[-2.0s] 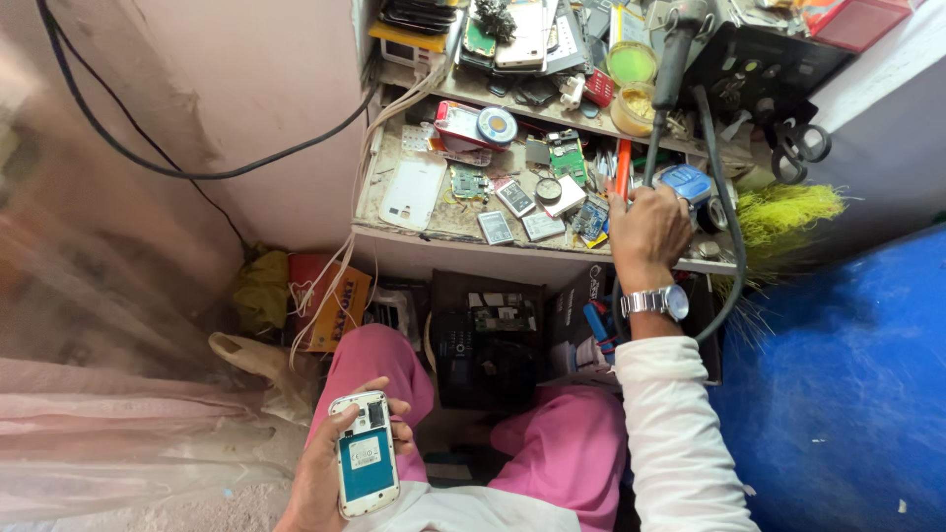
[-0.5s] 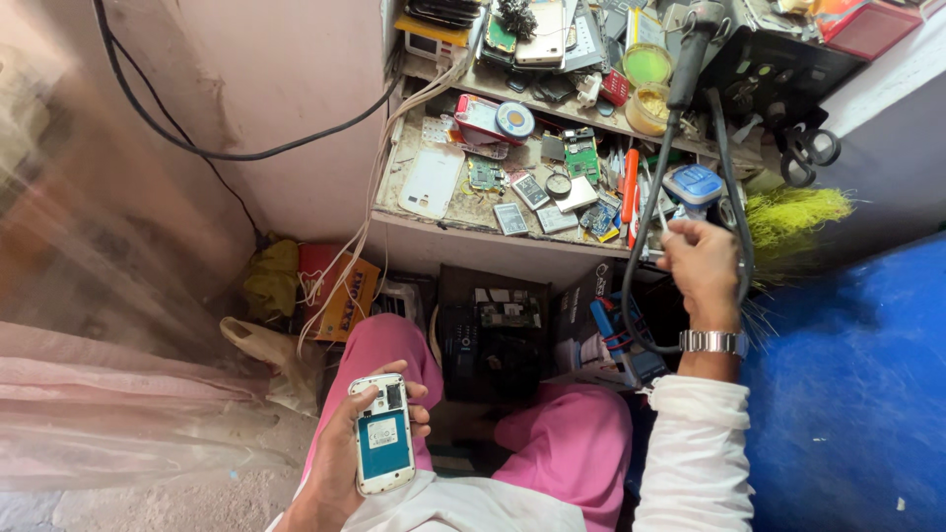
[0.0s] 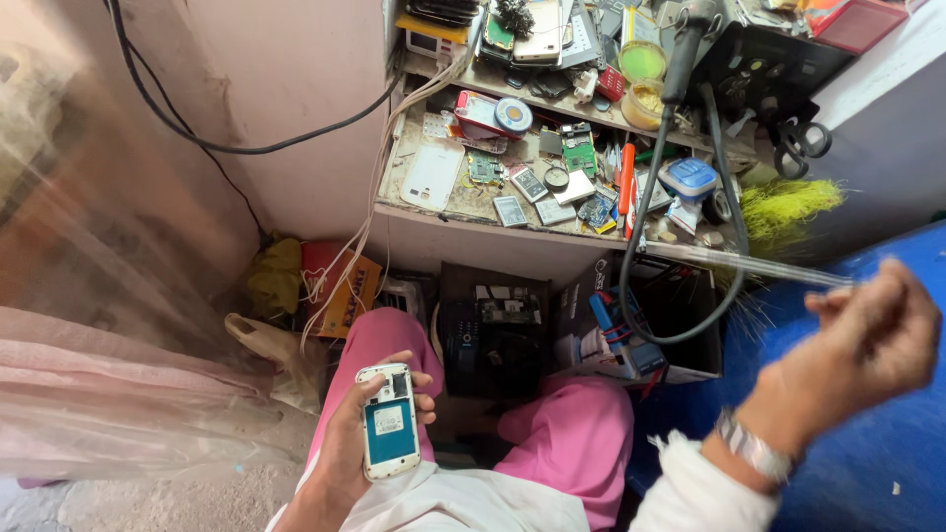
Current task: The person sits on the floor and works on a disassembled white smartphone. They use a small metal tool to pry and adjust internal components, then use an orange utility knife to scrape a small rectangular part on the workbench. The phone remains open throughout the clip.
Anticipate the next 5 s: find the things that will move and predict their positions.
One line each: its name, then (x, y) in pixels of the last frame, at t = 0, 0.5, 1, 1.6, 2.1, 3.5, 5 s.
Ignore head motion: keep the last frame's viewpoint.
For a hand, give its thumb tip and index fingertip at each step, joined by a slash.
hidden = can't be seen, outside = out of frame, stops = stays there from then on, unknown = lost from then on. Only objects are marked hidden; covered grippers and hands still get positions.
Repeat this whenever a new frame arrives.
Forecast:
white smartphone: (387, 421) (415, 429) (439, 421) (488, 395) stops
thin metal pry tool: (754, 266) outside (583, 522) (534, 431) (534, 436) (532, 424) (531, 423)
left hand: (379, 379)/(408, 357) (393, 378)/(434, 364) (419, 371)/(463, 362) (464, 348)/(502, 342) stops
right hand: (874, 281)/(865, 269) outside/(567, 513) (608, 500)/(583, 513) (526, 425)/(518, 406) (500, 417)/(504, 403) (505, 408)/(506, 398) (503, 404)/(506, 395)

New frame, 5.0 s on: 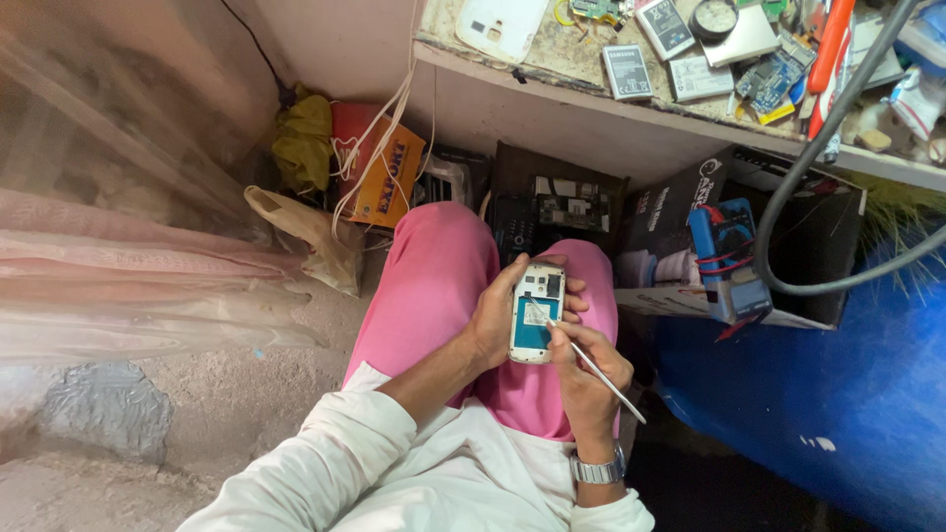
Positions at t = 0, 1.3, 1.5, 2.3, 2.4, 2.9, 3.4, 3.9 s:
thin metal pry tool: (588, 362) (584, 360) (616, 366) (722, 222) (737, 201) (829, 76) stops
phone battery: (627, 72) (627, 72) (627, 72) (627, 72) (627, 72) (692, 73) (640, 302) (529, 326)
left hand: (520, 255)/(568, 260) (521, 253)/(567, 260) (520, 257)/(567, 265) (517, 252)/(561, 259) (517, 253)/(561, 260) (510, 252)/(556, 259) (500, 250)/(545, 251) (506, 256)/(566, 272)
right hand: (555, 335)/(560, 323) (553, 335)/(558, 324) (577, 334)/(581, 319) (801, 32)/(851, 12) (743, 42)/(771, 28) (703, 99)/(708, 79) (661, 309)/(643, 293) (536, 357)/(533, 333)

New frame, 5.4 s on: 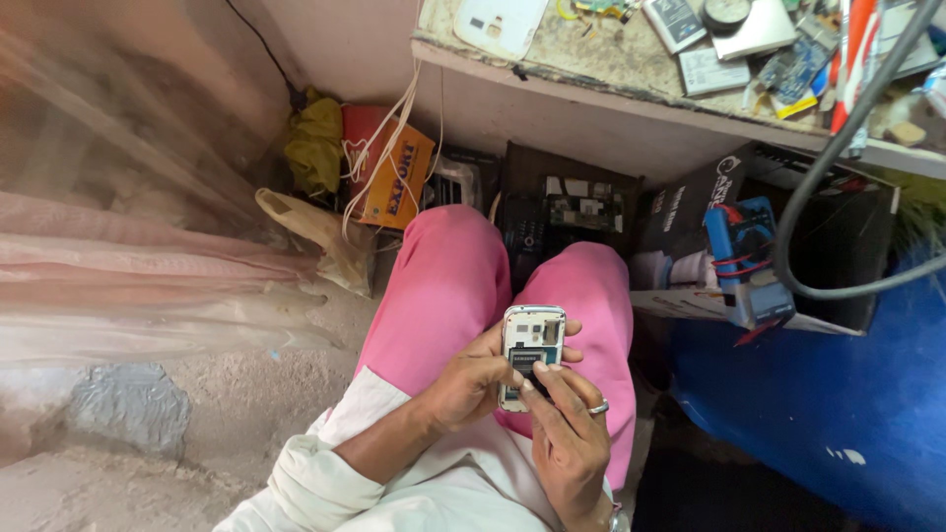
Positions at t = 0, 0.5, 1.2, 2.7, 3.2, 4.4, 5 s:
left hand: (511, 383)/(563, 322) (509, 387)/(562, 326) (510, 392)/(564, 333) (521, 381)/(555, 336) (520, 375)/(550, 335) (524, 350)/(545, 331) (520, 356)/(539, 333)
right hand: (533, 398)/(527, 384) (530, 398)/(525, 380) (530, 394)/(525, 383) (538, 393)/(526, 383) (528, 390)/(526, 377) (520, 386)/(528, 372) (502, 390)/(553, 326)

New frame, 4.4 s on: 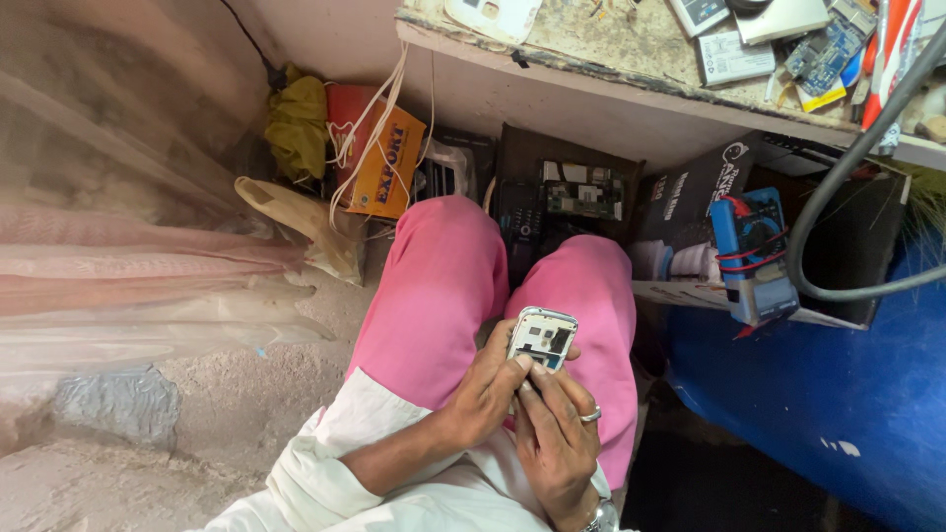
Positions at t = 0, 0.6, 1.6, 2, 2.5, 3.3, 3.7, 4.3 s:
white smartphone: (538, 352) (529, 362) (530, 364) (532, 376) (529, 363) (573, 395) (562, 412) (536, 350)
phone battery: (531, 364) (526, 381) (525, 382) (525, 393) (525, 381) hidden hidden hidden
left hand: (522, 354)/(544, 333) (519, 359)/(538, 334) (516, 362)/(541, 337) (509, 383)/(540, 352) (518, 358)/(536, 332) (564, 399)/(573, 352) (564, 440)/(569, 418) (549, 398)/(543, 332)
right hand: (518, 392)/(527, 379) (500, 397)/(553, 331) (496, 398)/(547, 352) (495, 412)/(571, 367) (502, 395)/(562, 322) (529, 439)/(632, 348) (539, 467)/(626, 357) (573, 366)/(572, 324)

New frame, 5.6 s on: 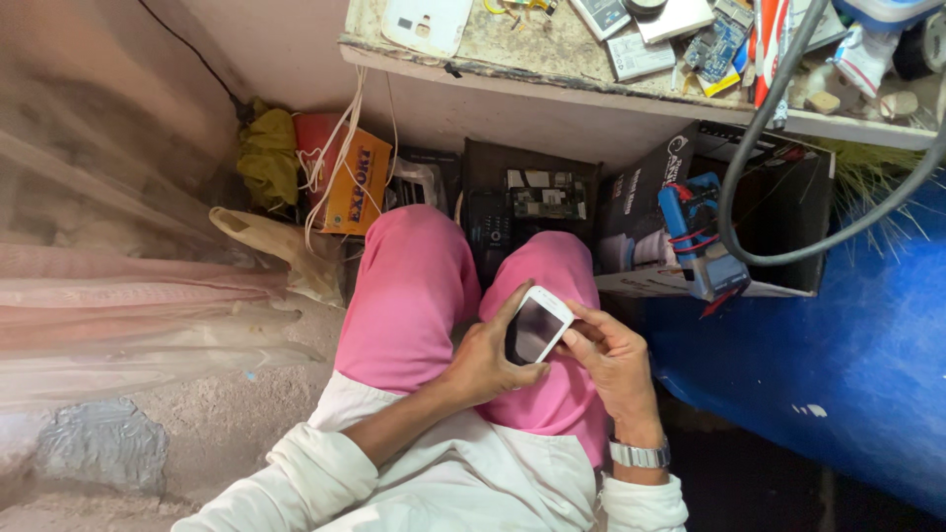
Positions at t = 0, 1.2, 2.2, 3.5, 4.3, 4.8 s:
right hand: (568, 334)/(567, 303) (579, 322)/(581, 293) stops

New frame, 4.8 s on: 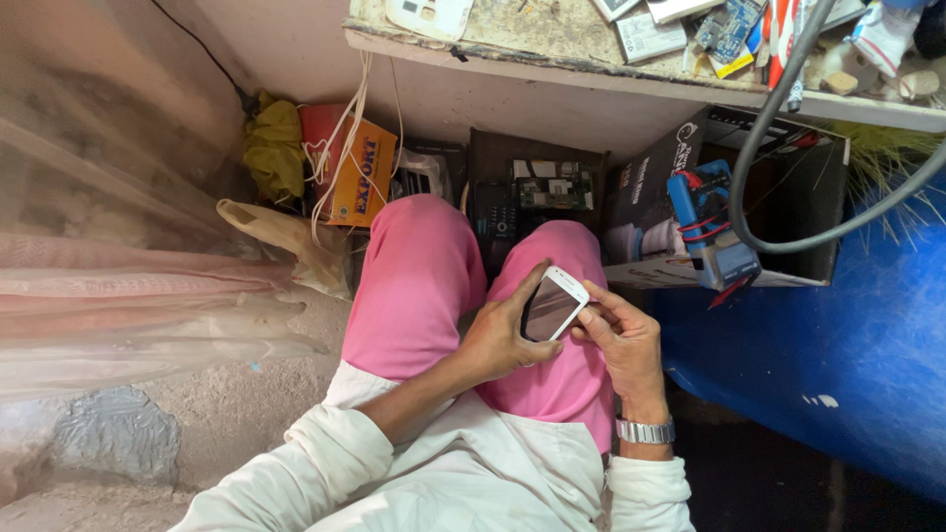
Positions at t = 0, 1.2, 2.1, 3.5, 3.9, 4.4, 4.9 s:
white smartphone: (553, 307) (550, 308) (549, 309) (550, 308) (549, 309) (545, 314) (525, 365)
left hand: (557, 351)/(543, 256) (553, 353)/(542, 259) (554, 353)/(543, 260) (553, 353)/(542, 260) (552, 352)/(542, 260) (555, 358)/(548, 268) (503, 385)/(569, 349)
right hand: (584, 312)/(586, 285) (582, 314)/(584, 285) (582, 314)/(584, 285) (581, 315)/(584, 287) (581, 314)/(583, 286) (576, 322)/(584, 283) (545, 354)/(554, 311)

